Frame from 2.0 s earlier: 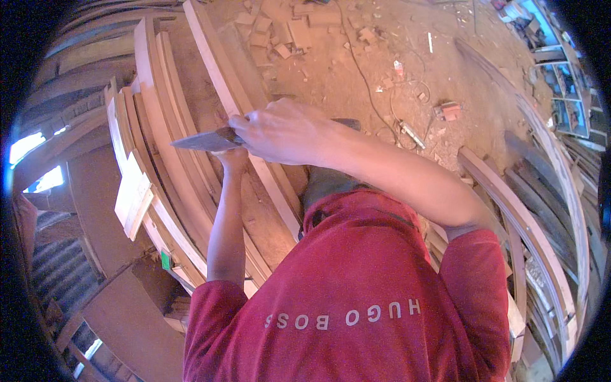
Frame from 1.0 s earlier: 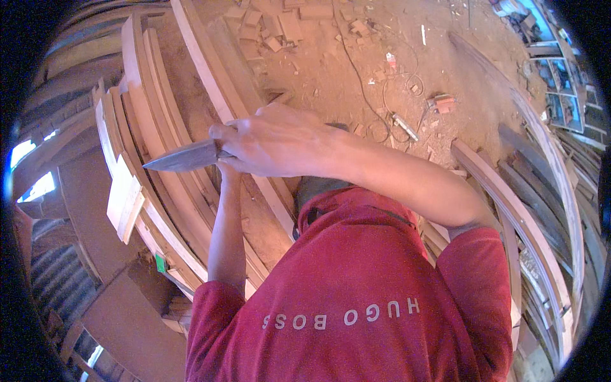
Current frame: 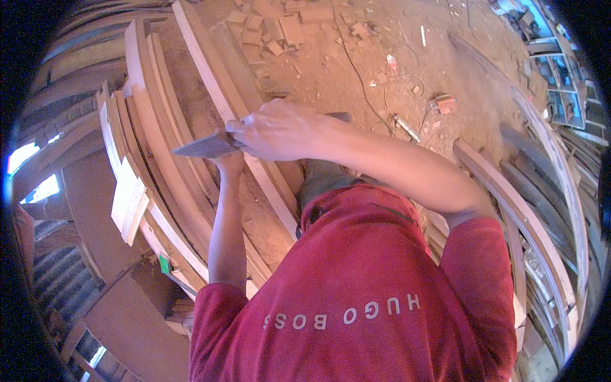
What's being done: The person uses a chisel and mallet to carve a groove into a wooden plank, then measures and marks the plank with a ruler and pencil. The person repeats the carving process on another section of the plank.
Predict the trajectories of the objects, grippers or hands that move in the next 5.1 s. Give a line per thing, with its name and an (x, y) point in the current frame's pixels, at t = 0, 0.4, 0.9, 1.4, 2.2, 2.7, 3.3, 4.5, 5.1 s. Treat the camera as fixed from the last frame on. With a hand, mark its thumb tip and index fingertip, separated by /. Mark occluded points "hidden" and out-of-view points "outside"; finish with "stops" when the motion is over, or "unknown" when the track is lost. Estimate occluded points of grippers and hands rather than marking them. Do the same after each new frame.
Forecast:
hatchet with steel head and dark handle: (224, 142) (226, 142) (203, 124) (204, 140) (224, 133) (219, 142) (319, 95) (443, 142) (442, 147)
chisel with wooden handle: (218, 163) (214, 160) (209, 149) hidden hidden hidden (196, 144) (266, 201) (316, 265)
left hand: (241, 136)/(231, 130) (234, 137)/(223, 128) (230, 126)/(218, 118) (228, 127)/(219, 123) (238, 121)/(229, 117) (228, 129)/(223, 124) (210, 134)/(201, 136) (284, 201)/(270, 195) (331, 245)/(297, 245)
right hand: (239, 145)/(239, 129) (243, 144)/(244, 128) (227, 140)/(224, 119) (221, 146)/(218, 122) (240, 134)/(238, 119) (236, 142)/(234, 125) (313, 120)/(323, 107) (435, 150)/(440, 153) (436, 157)/(441, 159)

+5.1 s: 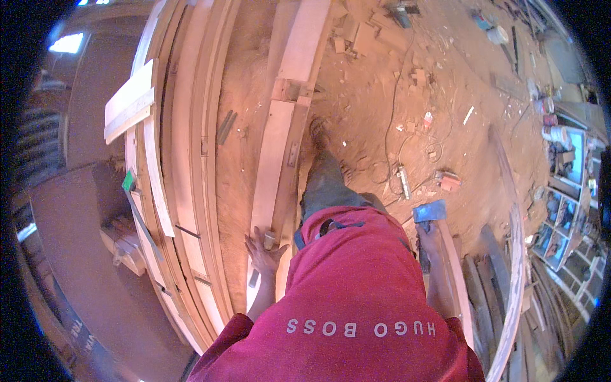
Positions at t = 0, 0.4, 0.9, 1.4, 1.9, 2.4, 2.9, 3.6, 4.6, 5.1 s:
hatchet with steel head and dark handle: (428, 220) (429, 190) (425, 187) (399, 198) (400, 175) (400, 168) (395, 162) (417, 134) (408, 113) (403, 112)
chisel with wooden handle: (263, 256) (263, 253) (275, 260) (284, 175) (350, 104) (350, 105) (338, 102) (341, 98) stops
left hand: (285, 246)/(256, 229) (280, 248)/(253, 228) (288, 250)/(264, 234) (303, 178)/(289, 161) (372, 112)/(369, 104) (370, 107)/(368, 105) (360, 104)/(359, 97) (361, 99)/(357, 99) (359, 93)/(355, 92) (357, 94)/(354, 93)
right hand: (417, 225)/(421, 229) (420, 200)/(424, 200) (416, 196)/(420, 197) (390, 204)/(395, 206) (389, 180)/(392, 184) (388, 173)/(392, 177) (381, 169)/(386, 169) (408, 138)/(409, 143) (400, 113)/(401, 125) (391, 115)/(396, 120)

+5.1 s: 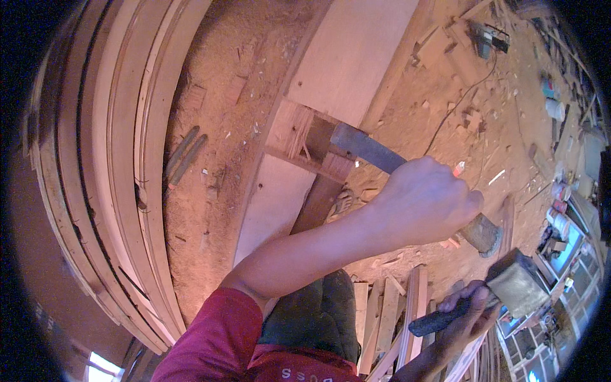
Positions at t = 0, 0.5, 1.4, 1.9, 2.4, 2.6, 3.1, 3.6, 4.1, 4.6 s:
hatchet with steel head and dark handle: (496, 291) (494, 275) (501, 266) (482, 250) (481, 276) (488, 284) (490, 289) (483, 277) (500, 280) (485, 263)
chisel with wooden handle: (420, 184) (412, 177) (403, 163) (389, 157) (408, 202) (416, 213) (413, 208) (399, 192) (395, 187) (387, 176)
left hand: (459, 214)/(452, 204) (451, 202)/(446, 194) (435, 183)/(437, 173) (424, 184)/(425, 169) (445, 229)/(440, 223) (451, 242)/(452, 231) (450, 233)/(448, 223) (441, 215)/(437, 208) (432, 205)/(428, 196) (424, 196)/(421, 187)
right hand: (481, 286)/(478, 281) (476, 272)/(472, 274) (478, 258)/(472, 265) (461, 251)/(457, 255) (468, 278)/(464, 281) (478, 285)/(471, 284) (476, 288)/(470, 287) (470, 278)/(464, 285) (470, 275)/(469, 275) (463, 264)/(462, 265)

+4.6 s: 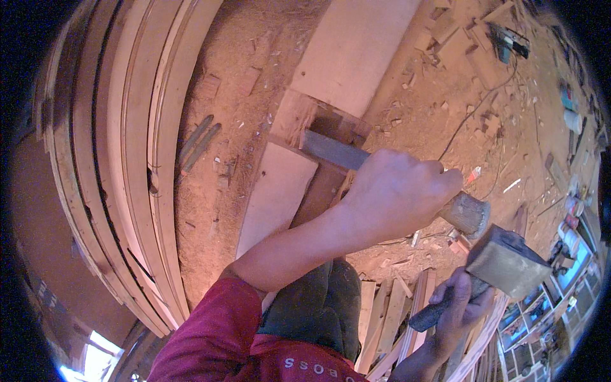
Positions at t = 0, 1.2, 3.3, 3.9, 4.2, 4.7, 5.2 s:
hatchet with steel head and dark handle: (492, 273) (450, 282) (501, 309) (500, 302) (504, 309) (504, 306) (497, 289)
chisel with wooden handle: (397, 175) (398, 194) (444, 192) (436, 189) (444, 194) (439, 186) (429, 177)
left hand: (434, 197)/(432, 188) (425, 227)/(421, 218) (473, 229)/(471, 217) (461, 217)/(458, 208) (470, 225)/(469, 215) (461, 218)/(464, 205) (455, 214)/(461, 200)
right hand: (469, 272)/(468, 272) (426, 283)/(429, 284) (486, 306)/(483, 302) (482, 299)/(476, 300) (488, 304)/(481, 306) (485, 303)/(485, 299) (472, 288)/(472, 293)

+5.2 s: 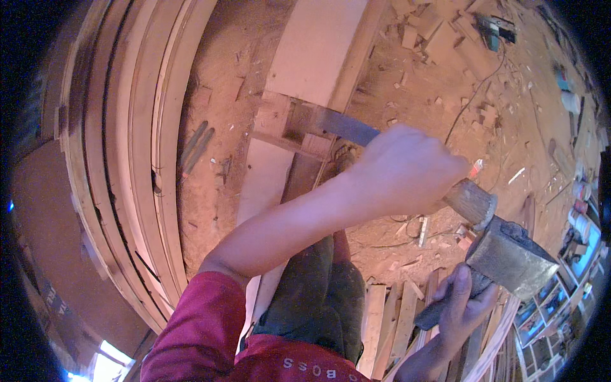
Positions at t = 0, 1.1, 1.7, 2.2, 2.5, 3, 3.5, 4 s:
hatchet with steel head and dark handle: (495, 270) (482, 275) (461, 278) (447, 274) (450, 251) hidden hidden hidden
chisel with wooden handle: (407, 159) (379, 84) (152, 142) (161, 127) (173, 101) (172, 98) (172, 95) (170, 114)
left hand: (438, 192)/(442, 178) (400, 110)/(398, 80) (144, 94)/(141, 96) (157, 77)/(155, 87) (185, 57)/(175, 70) (234, 52)/(218, 51) (171, 53)/(163, 61) (184, 56)/(173, 62)
right hand: (467, 270)/(469, 277) (459, 273)/(458, 278) (435, 280)/(437, 283) (418, 277)/(422, 281) (418, 261)/(426, 265) (70, 235)/(125, 128) (225, 319)/(424, 125) outside/(426, 295)

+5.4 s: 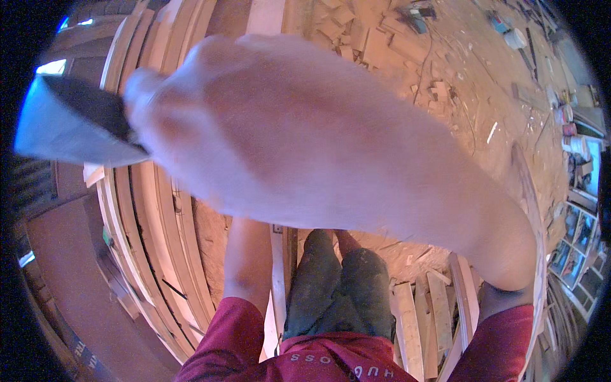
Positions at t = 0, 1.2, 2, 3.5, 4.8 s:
hatchet with steel head and dark handle: (100, 124) (211, 81) (270, 68) hidden (409, 215)
chisel with wooden handle: hidden (194, 142) (177, 150) (298, 192) (329, 151)
left hand: (217, 119)/(206, 122) (215, 119)/(198, 117) (176, 124)/(173, 133) (314, 191)/(307, 170) (359, 155)/(353, 145)
right hand: (201, 144)/(205, 117) (236, 121)/(246, 95) (269, 110)/(295, 91) (373, 235)/(380, 236) (394, 223)/(399, 226)

